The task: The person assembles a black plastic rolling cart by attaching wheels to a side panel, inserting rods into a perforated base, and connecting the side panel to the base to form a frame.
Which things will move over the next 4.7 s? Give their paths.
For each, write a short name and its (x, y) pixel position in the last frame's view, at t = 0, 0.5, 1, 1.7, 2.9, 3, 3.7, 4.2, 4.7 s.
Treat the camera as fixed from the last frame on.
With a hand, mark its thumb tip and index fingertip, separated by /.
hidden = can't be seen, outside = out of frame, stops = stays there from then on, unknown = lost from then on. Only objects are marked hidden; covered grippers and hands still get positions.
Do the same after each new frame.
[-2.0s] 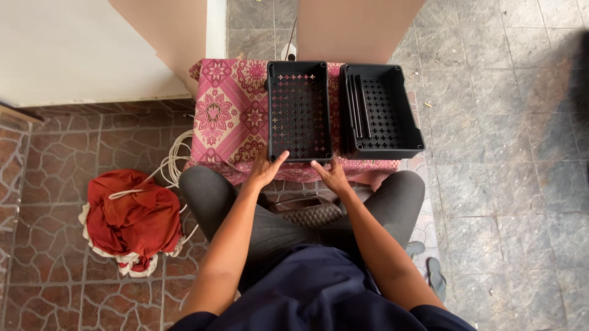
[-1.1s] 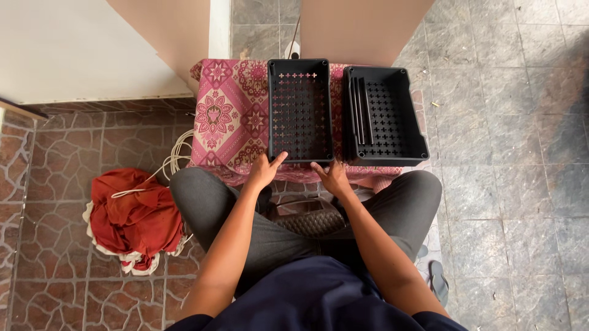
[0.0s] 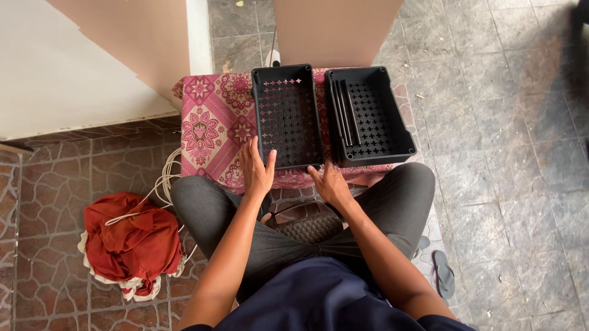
black rod: (352, 112) (352, 112) (356, 102) (348, 136) (294, 176) (294, 176) (270, 154) (272, 148) (273, 149)
left hand: (275, 151)/(256, 136) (353, 133)/(357, 121) (356, 138)/(361, 122) (322, 131)/(321, 121) (273, 167)/(271, 159) (273, 168)/(270, 160) (275, 168)/(268, 152) (276, 168)/(270, 157) (277, 169)/(271, 157)
right hand: (307, 169)/(329, 157) (366, 132)/(372, 125) (361, 132)/(372, 132) (368, 145)/(371, 132) (297, 185)/(303, 178) (295, 183)/(299, 176) (262, 149)/(259, 137) (264, 153)/(268, 148) (266, 156)/(273, 151)

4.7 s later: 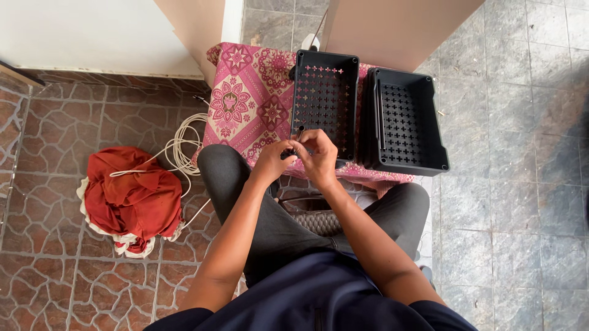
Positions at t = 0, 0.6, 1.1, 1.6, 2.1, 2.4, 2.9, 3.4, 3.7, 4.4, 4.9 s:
black rod: (381, 118) (381, 118) (381, 118) (381, 118) (385, 107) (386, 111) (403, 151) (373, 180) (363, 190) (369, 181) (363, 160)
left hand: (295, 157)/(292, 143) (296, 158)/(293, 145) (292, 154)/(285, 139) (369, 164)/(368, 155) (385, 141)/(383, 127) (383, 139)/(388, 124) (385, 130)/(390, 113) (353, 162)/(355, 149) (346, 167)/(349, 150) (344, 167)/(346, 152) (347, 167)/(349, 156)
right hand: (292, 142)/(301, 138) (293, 143)/(294, 135) (299, 154)/(305, 135) (394, 147)/(397, 140) (384, 142)/(386, 139) (386, 140)/(391, 142) (423, 166)/(430, 157) (389, 195)/(396, 187) (372, 215)/(378, 209) (378, 192)/(390, 186) (374, 161)/(380, 152)

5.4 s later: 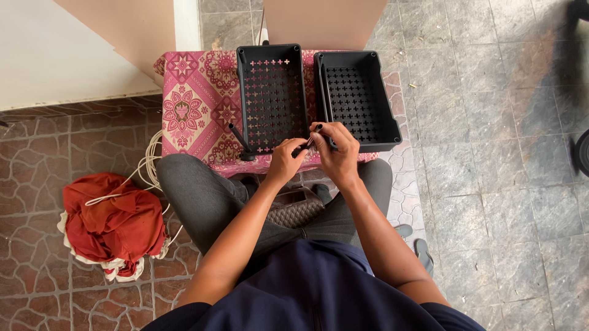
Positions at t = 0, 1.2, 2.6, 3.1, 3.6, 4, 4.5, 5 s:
left hand: (306, 150)/(305, 140) (310, 148)/(308, 142) (311, 150)/(308, 138) (313, 146)/(310, 140) (313, 158)/(303, 149) (290, 161)/(281, 150) (256, 150)/(248, 148) (262, 152)/(233, 158)
right hand: (313, 133)/(314, 124) (308, 132)/(313, 130) (309, 127)/(317, 122) (314, 127)/(316, 120) (342, 125)/(342, 120) (309, 159)/(316, 141) (304, 146)/(310, 141) (289, 161)/(298, 151)

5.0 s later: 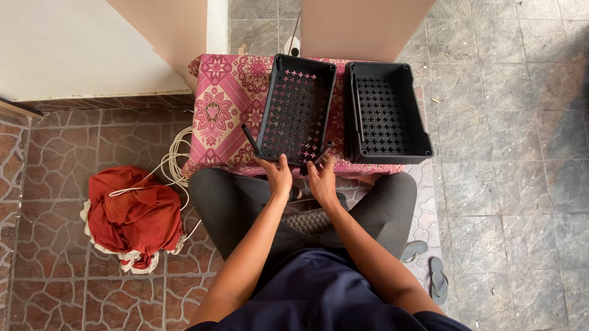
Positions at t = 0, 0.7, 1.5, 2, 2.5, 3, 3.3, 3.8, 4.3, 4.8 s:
black perforated basket with wheels: (296, 110) (282, 111) (277, 120) (274, 118) (283, 120) (289, 117) (300, 112) (298, 113) (301, 109) (304, 107)
left hand: (283, 153)/(254, 157) (251, 143)/(228, 133) (227, 140)/(222, 130) (267, 146)/(246, 154) (269, 142)/(241, 131) (271, 141)/(267, 131) (277, 154)/(272, 139) (272, 149)/(263, 137) (276, 148)/(274, 145) (286, 167)/(277, 153)
right hand: (309, 164)/(320, 155) (306, 134)/(329, 120) (326, 125)/(338, 120) (331, 126)/(334, 131) (320, 159)/(340, 149) (329, 151)/(335, 147) (325, 158)/(332, 153) (322, 152)/(328, 144) (328, 148)/(332, 143) (332, 148)/(336, 141)

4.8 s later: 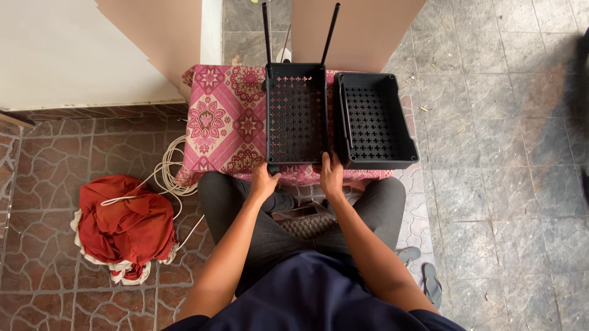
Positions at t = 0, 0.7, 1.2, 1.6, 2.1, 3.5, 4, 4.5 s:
black rod: (347, 118) (347, 118) (347, 118) (345, 110) (348, 116) (362, 105) (351, 106) (331, 107)
left hand: (280, 173)/(272, 159) (288, 168)/(275, 156) (286, 171)/(269, 158) (346, 138)/(351, 126) (343, 139)/(350, 125) (363, 100)/(353, 71) (354, 92)/(349, 57) (327, 97)/(323, 76)
right hand: (325, 153)/(329, 147) (329, 157)/(328, 151) (324, 170)/(336, 155) (352, 138)/(355, 134) (350, 140)/(355, 140) (367, 150)/(368, 142) (355, 137)/(363, 120) (301, 129)/(290, 112)

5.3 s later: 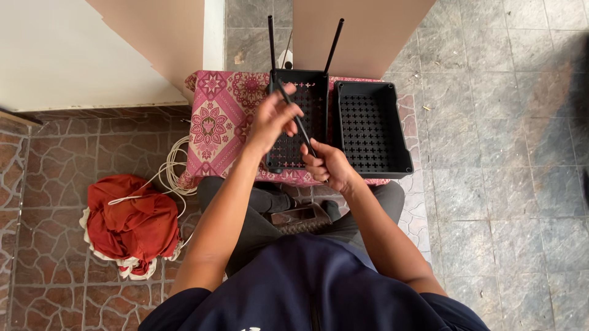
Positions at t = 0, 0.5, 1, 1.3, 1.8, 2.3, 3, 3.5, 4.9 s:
black rod: (294, 118) (291, 85) (284, 116) (298, 127) (339, 132) (308, 111) (307, 139) (310, 162) (279, 161)
left hand: (293, 108)/(291, 88) (354, 167)/(350, 146) (272, 92)/(265, 93) (275, 114)/(267, 124) (323, 171)/(322, 166) (307, 151)/(310, 159) (270, 129)/(268, 119) (280, 164)/(272, 153) (280, 167)/(276, 162)
right hand: (312, 139)/(307, 151) (304, 108)/(307, 106) (298, 127)/(296, 117) (327, 131)/(330, 130) (357, 98)/(348, 94) (308, 134)/(302, 125) (341, 160)/(339, 156) (330, 167)/(331, 162) (274, 160)/(272, 145)

